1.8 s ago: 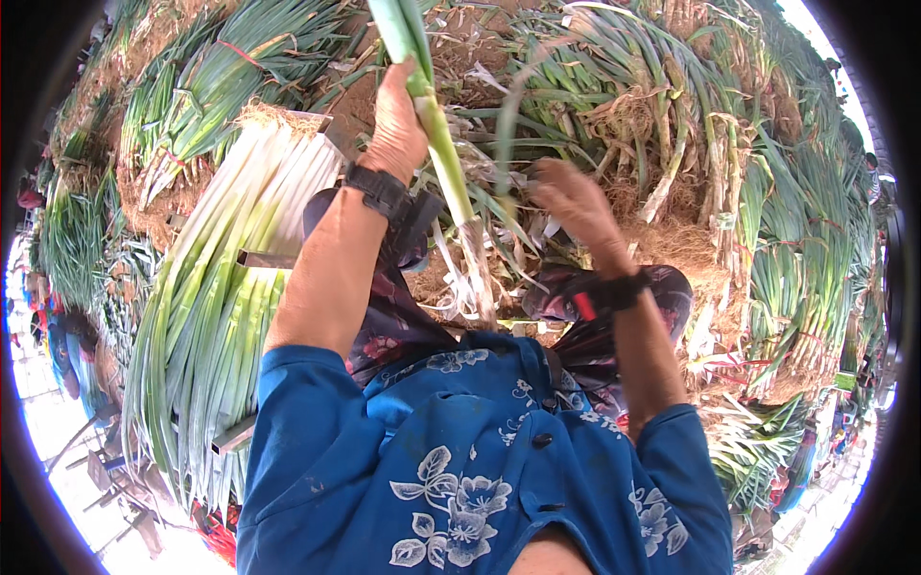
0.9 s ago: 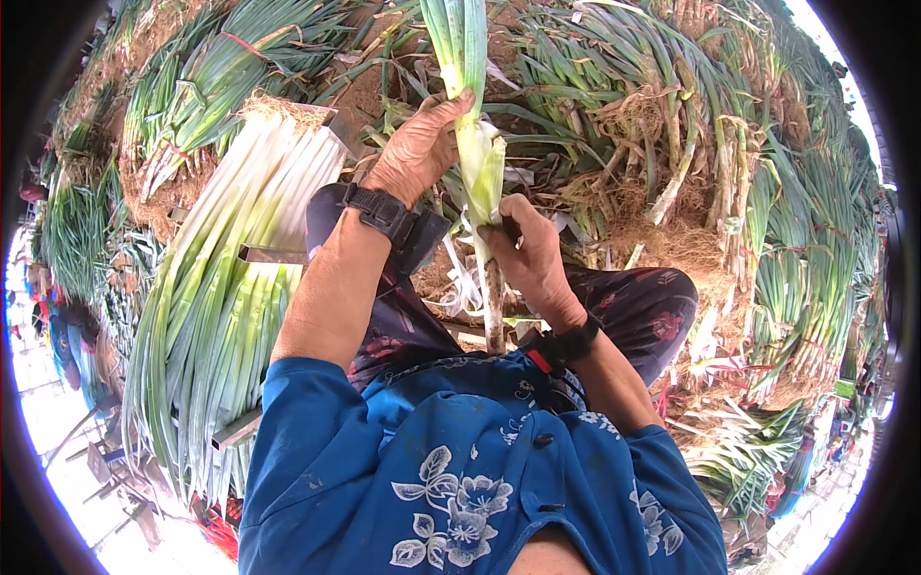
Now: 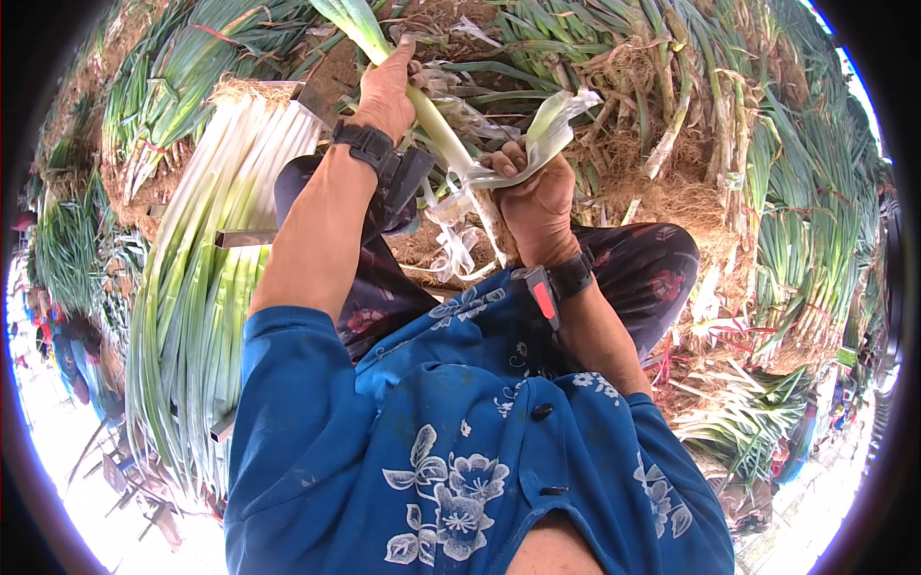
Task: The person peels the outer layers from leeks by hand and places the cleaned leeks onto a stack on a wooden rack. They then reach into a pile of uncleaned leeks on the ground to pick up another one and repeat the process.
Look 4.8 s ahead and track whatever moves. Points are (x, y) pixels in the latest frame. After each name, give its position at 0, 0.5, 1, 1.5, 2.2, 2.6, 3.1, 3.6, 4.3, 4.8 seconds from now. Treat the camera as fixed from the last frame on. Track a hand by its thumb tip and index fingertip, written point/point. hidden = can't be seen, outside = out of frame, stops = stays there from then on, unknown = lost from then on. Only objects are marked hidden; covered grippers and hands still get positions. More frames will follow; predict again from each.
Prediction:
thick leek: (423, 109) (370, 74) (367, 64) (422, 85) (413, 73) (351, 92) (100, 243) (153, 272) (219, 271) (232, 264)
pale leek sheath: (538, 149) (674, 231) (537, 119) hidden hidden hidden hidden hidden hidden hidden
left hand: (412, 37)/(410, 52) (334, 13)/(335, 25) (340, 16)/(338, 27) (388, 15)/(421, 37) (382, 71)/(416, 27) (319, 94)/(325, 79) (95, 270)/(90, 262) (165, 279)/(146, 291) (222, 290)/(205, 294) (233, 286)/(214, 267)
right hand: (537, 139)/(535, 153) (699, 208)/(674, 218) (557, 109)/(575, 76) (463, 182)/(458, 183) (501, 198)/(493, 196) (357, 119)/(378, 91) (540, 52)/(546, 45) (283, 120)/(252, 100) (279, 153)/(266, 146) (295, 142)/(282, 138)

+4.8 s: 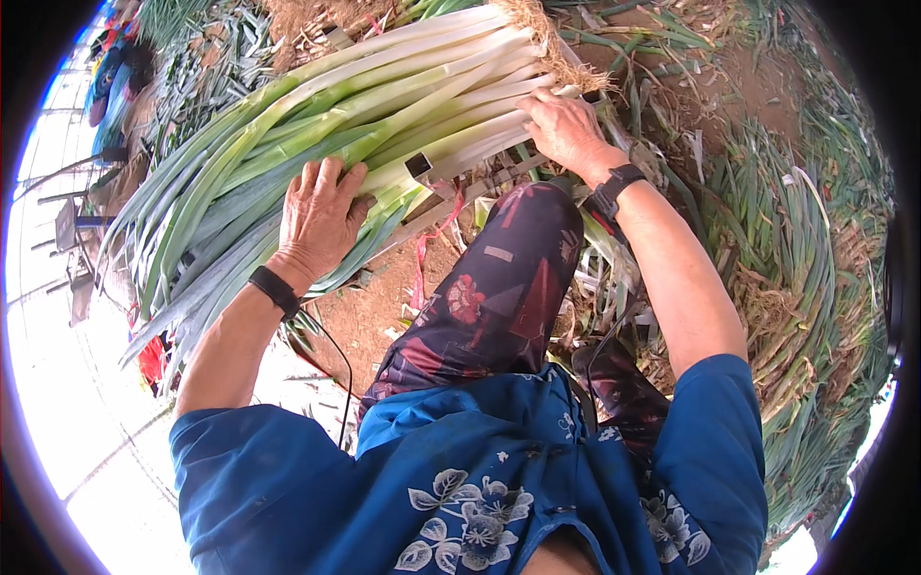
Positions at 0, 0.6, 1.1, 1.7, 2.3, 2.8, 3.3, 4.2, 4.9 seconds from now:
leek with fanned green leaves: hidden hidden hidden hidden hidden (773, 359) (736, 402) (711, 327) (701, 297)
left hand: (363, 202)/(361, 166) (367, 195)/(367, 168) (357, 159)/(360, 152) (201, 203)/(225, 178) (44, 243)/(44, 225) (641, 449)/(666, 354) (758, 376)/(745, 379) (657, 268)/(658, 238) (727, 224)/(716, 224)
right hand: (533, 122)/(526, 105) (535, 119)/(523, 97) (666, 325)/(666, 307) (760, 383)/(759, 377) (749, 342)/(744, 348) (749, 372)/(742, 365) (654, 470)/(655, 452) (666, 384)/(650, 379) (635, 412)/(635, 387)

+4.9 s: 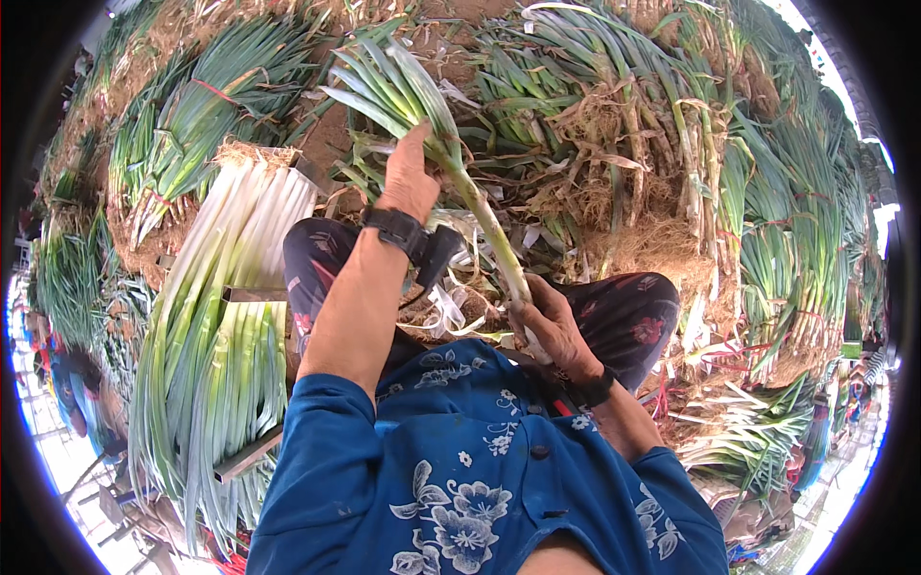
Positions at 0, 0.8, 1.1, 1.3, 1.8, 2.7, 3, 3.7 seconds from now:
leek with fanned green leaves: (459, 175) (444, 187) (441, 178) (440, 171) (363, 145) (402, 173) (367, 175) (426, 169)
green outer leek leaf: hidden (473, 79) (502, 89) (519, 120) (486, 112) hidden hidden hidden
left hand: (422, 118)/(429, 125) (447, 147)/(441, 126) (436, 145)/(435, 128) (426, 139)/(429, 123) (327, 108)/(351, 106) (377, 112)/(397, 109) (346, 118)/(358, 114) (406, 121)/(419, 119)
right hand: (514, 302)/(507, 286) (454, 183)/(446, 175) (467, 172)/(446, 174) (460, 173)/(436, 175) (457, 219)/(455, 209) (432, 210)/(434, 203) (552, 251)/(550, 247) (440, 203)/(438, 189)

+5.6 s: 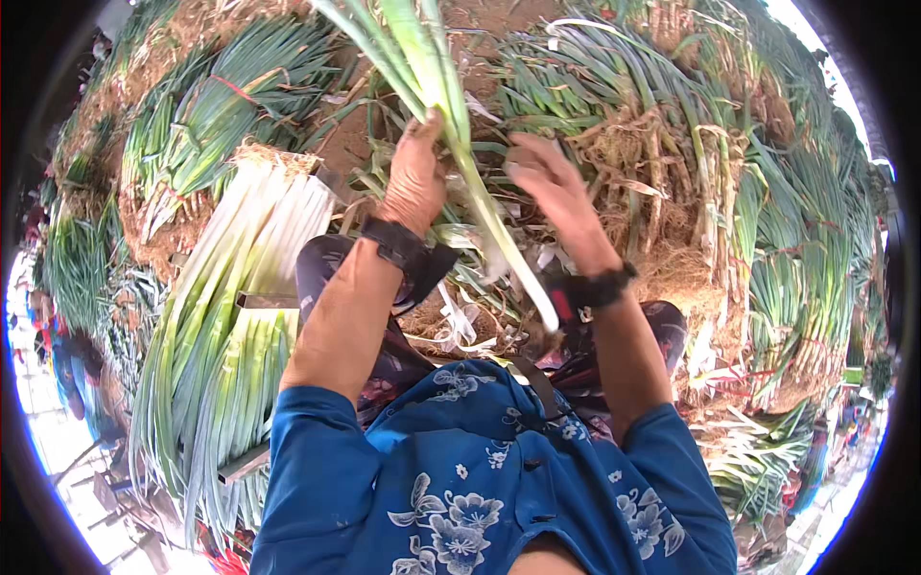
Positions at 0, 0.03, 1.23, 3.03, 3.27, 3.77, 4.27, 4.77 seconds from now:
leek with fanned green leaves: (465, 161) (470, 166) (474, 201) (464, 181) (468, 185) (382, 168) (446, 182) (465, 194)
left hand: (430, 110)/(446, 111) (442, 117)/(457, 118) (461, 157)/(481, 163) (465, 157)/(460, 156) (458, 150)/(453, 146) (347, 129)/(355, 130) (426, 150)/(438, 140) (453, 170)/(460, 163)
right hand: (526, 174)/(529, 143) (500, 171)/(501, 140) (500, 206)/(500, 197) (470, 204)/(484, 186) (491, 187)/(494, 183) (665, 208)/(653, 206) (464, 227)/(473, 193) (484, 238)/(497, 221)

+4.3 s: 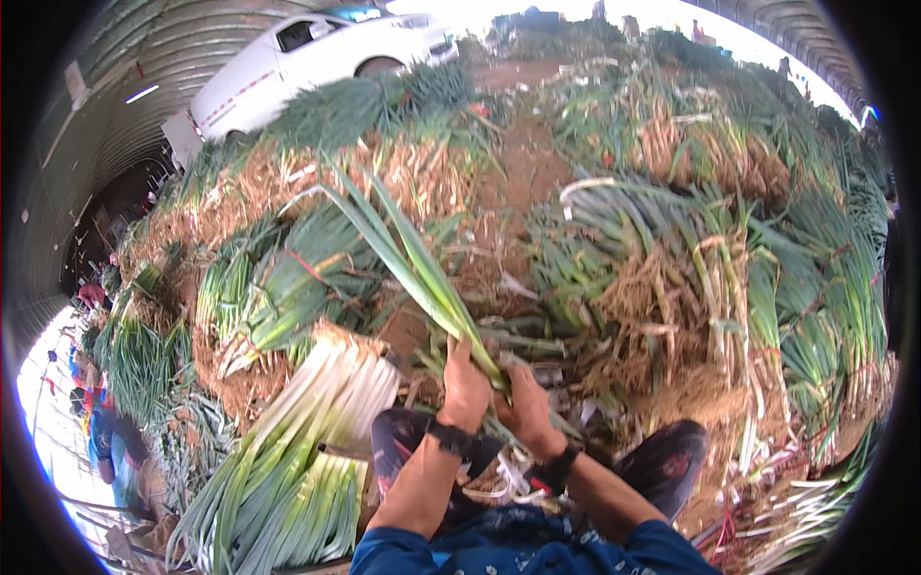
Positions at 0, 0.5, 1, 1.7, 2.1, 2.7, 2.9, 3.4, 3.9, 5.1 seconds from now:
leek with fanned green leaves: (484, 359) (499, 368) (493, 365) (389, 347) (479, 346) (456, 355) (444, 354) (357, 341) (339, 347) (295, 447)
thin white strip of leek skin: hidden hidden (525, 387) (729, 394) (503, 367) (544, 386) (553, 385) hidden hidden hidden
left hand: (466, 336)/(475, 326) (487, 351)/(494, 343) (478, 330)/(486, 332) (367, 316)/(378, 319) (472, 318)/(456, 311) (445, 311)/(439, 316) (422, 307)/(400, 312) (332, 295)/(322, 298) (294, 308)/(300, 307) (274, 449)/(282, 452)
right hand: (501, 393)/(505, 366) (516, 400)/(526, 385) (529, 399)/(535, 392) (779, 347)/(776, 355) (504, 379)/(509, 352) (544, 356)/(543, 362) (576, 327)/(571, 338) (575, 381)/(579, 355) (550, 435)/(551, 435) (589, 380)/(578, 382)

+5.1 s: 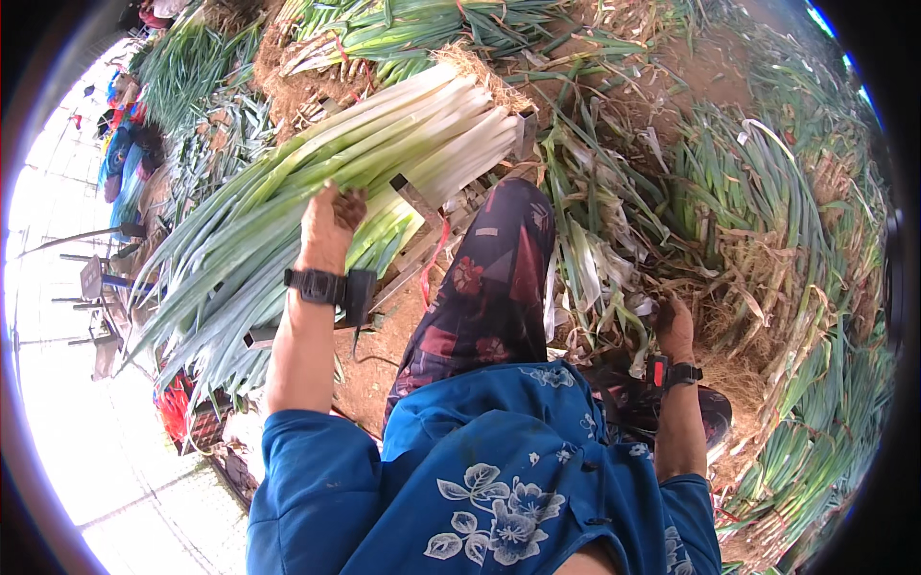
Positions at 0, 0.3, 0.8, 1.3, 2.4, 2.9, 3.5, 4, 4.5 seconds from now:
leek with fanned green leaves: (353, 180) (335, 192) hidden hidden hidden hidden hidden hidden hidden
slender leek: hidden hidden hidden (798, 334) (735, 261) (689, 221) (683, 229) (652, 192) (665, 219)
withered brown leek leaf: hidden hidden hidden hidden (772, 248) (701, 219) (612, 177) hidden hidden
left hand: (324, 174)/(332, 181) (330, 207)/(329, 190) (315, 196)/(324, 171) (311, 170)/(315, 143) (735, 236)/(732, 240) (690, 204)/(686, 192) (598, 206)/(587, 194) (657, 152)/(655, 152) (687, 203)/(683, 192)
right hand: (675, 295)/(665, 288) (683, 316)/(674, 310) (652, 321)/(653, 307) (772, 361)/(779, 368) (631, 400)/(641, 375) (655, 321)/(636, 300) (668, 314)/(654, 306) (639, 327)/(640, 312) (675, 225)/(665, 218)

